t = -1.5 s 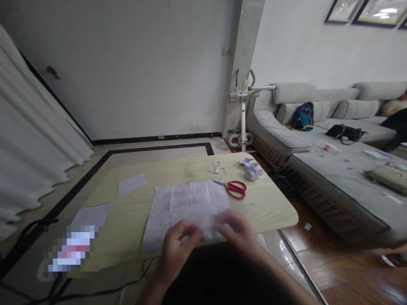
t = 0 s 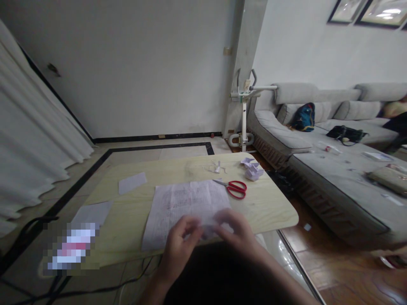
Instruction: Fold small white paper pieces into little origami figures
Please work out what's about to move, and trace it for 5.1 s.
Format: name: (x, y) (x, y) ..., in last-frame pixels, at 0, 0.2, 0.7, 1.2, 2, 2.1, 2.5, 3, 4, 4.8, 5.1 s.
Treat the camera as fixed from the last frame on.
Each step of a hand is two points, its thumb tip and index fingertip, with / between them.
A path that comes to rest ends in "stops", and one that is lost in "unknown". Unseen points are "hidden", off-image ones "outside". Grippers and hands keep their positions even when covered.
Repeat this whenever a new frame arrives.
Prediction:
left hand: (202, 225)/(201, 224) (203, 225)/(202, 220) (205, 223)/(207, 225) (203, 222)/(204, 232) (201, 227)/(205, 217) (202, 228)/(207, 218) (202, 234)/(211, 221) (203, 237)/(216, 222) (206, 225)/(206, 214) (206, 222)/(208, 234) (209, 225)/(212, 227)
right hand: (213, 226)/(213, 223) (212, 224)/(211, 222) (212, 220)/(212, 226) (211, 219)/(214, 227) (217, 218)/(219, 224) (217, 218)/(219, 224) (216, 222)/(219, 228) (217, 226)/(219, 230) (211, 222)/(210, 223) (214, 218)/(216, 225) (212, 219)/(214, 225)

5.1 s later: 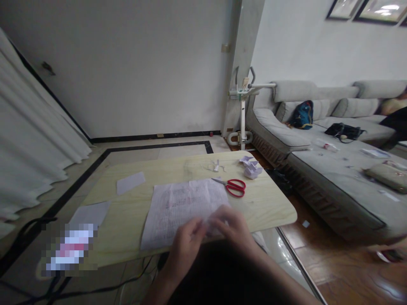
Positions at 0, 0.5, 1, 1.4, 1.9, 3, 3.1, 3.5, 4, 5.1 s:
left hand: (208, 224)/(211, 226) (202, 220)/(204, 222) (207, 228)/(212, 234) (211, 226)/(211, 228) (209, 226)/(206, 213) (214, 229)/(213, 244) (213, 231)/(212, 247) (212, 228)/(212, 241) (208, 228)/(207, 248) (210, 229)/(209, 249)
right hand: (211, 218)/(213, 224) (210, 223)/(214, 226) (211, 225)/(210, 228) (211, 220)/(212, 224) (211, 226)/(212, 228) (211, 225)/(218, 236) (211, 226)/(217, 240) (214, 221)/(220, 236) (210, 222)/(208, 248) (212, 220)/(216, 242)

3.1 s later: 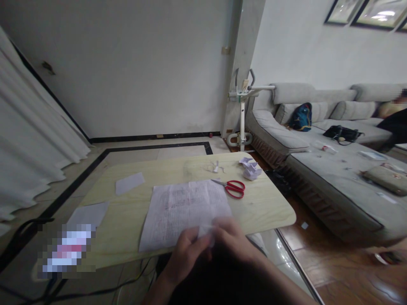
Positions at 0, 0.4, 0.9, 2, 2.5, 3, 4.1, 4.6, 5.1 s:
left hand: (212, 232)/(211, 248) (211, 229)/(211, 242) (207, 229)/(206, 249) (209, 230)/(208, 250) (209, 232)/(207, 251) (207, 231)/(203, 250) (206, 227)/(206, 238) (200, 226)/(205, 219) (204, 228)/(207, 216)
right hand: (210, 227)/(216, 241) (213, 222)/(219, 237) (210, 223)/(207, 249) (212, 221)/(215, 243) (212, 222)/(215, 238) (212, 224)/(218, 237) (212, 217)/(217, 229) (208, 219)/(212, 228) (210, 219)/(212, 227)

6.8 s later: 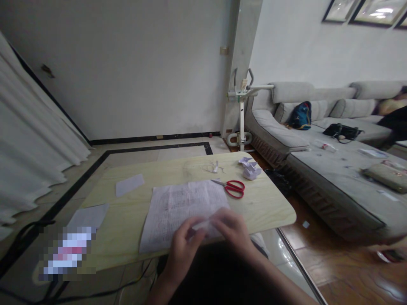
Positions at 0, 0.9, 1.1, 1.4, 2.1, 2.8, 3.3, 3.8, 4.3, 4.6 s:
left hand: (204, 226)/(203, 220) (203, 223)/(204, 218) (202, 221)/(202, 222) (204, 226)/(207, 221) (207, 231)/(212, 224) (210, 232)/(209, 217) (204, 224)/(207, 231) (206, 226)/(208, 234) (204, 225)/(208, 225) (205, 228)/(211, 223)

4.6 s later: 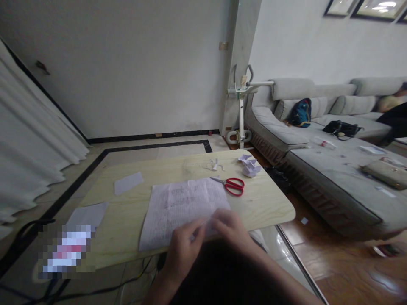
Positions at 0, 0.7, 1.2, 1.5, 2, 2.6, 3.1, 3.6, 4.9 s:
left hand: (204, 225)/(210, 220) (201, 221)/(207, 215) (204, 221)/(211, 217) (206, 222)/(208, 229) (205, 223)/(207, 234) (205, 224)/(206, 235) (206, 229)/(205, 244) (205, 225)/(204, 244) (204, 228)/(205, 248)
right hand: (214, 221)/(215, 228) (212, 218)/(211, 218) (207, 218)/(210, 221) (208, 217)/(214, 223) (209, 218)/(217, 225) (209, 220)/(215, 233) (208, 224)/(213, 243) (209, 220)/(215, 239) (214, 231)/(216, 241)

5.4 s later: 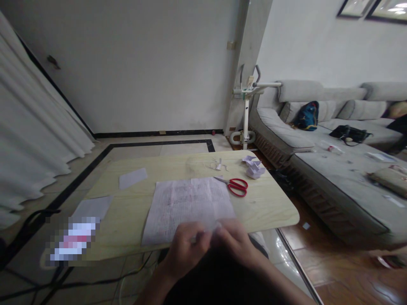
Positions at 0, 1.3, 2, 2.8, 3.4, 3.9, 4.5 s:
left hand: (208, 230)/(205, 248) (206, 221)/(205, 242) (207, 222)/(203, 240) (209, 228)/(205, 248) (211, 228)/(207, 249) (209, 220)/(206, 238) (207, 219)/(206, 236)
right hand: (217, 227)/(217, 247) (214, 221)/(218, 239) (212, 228)/(217, 241) (212, 224)/(220, 238) (214, 220)/(222, 236) (217, 216)/(221, 233) (216, 216)/(220, 231)

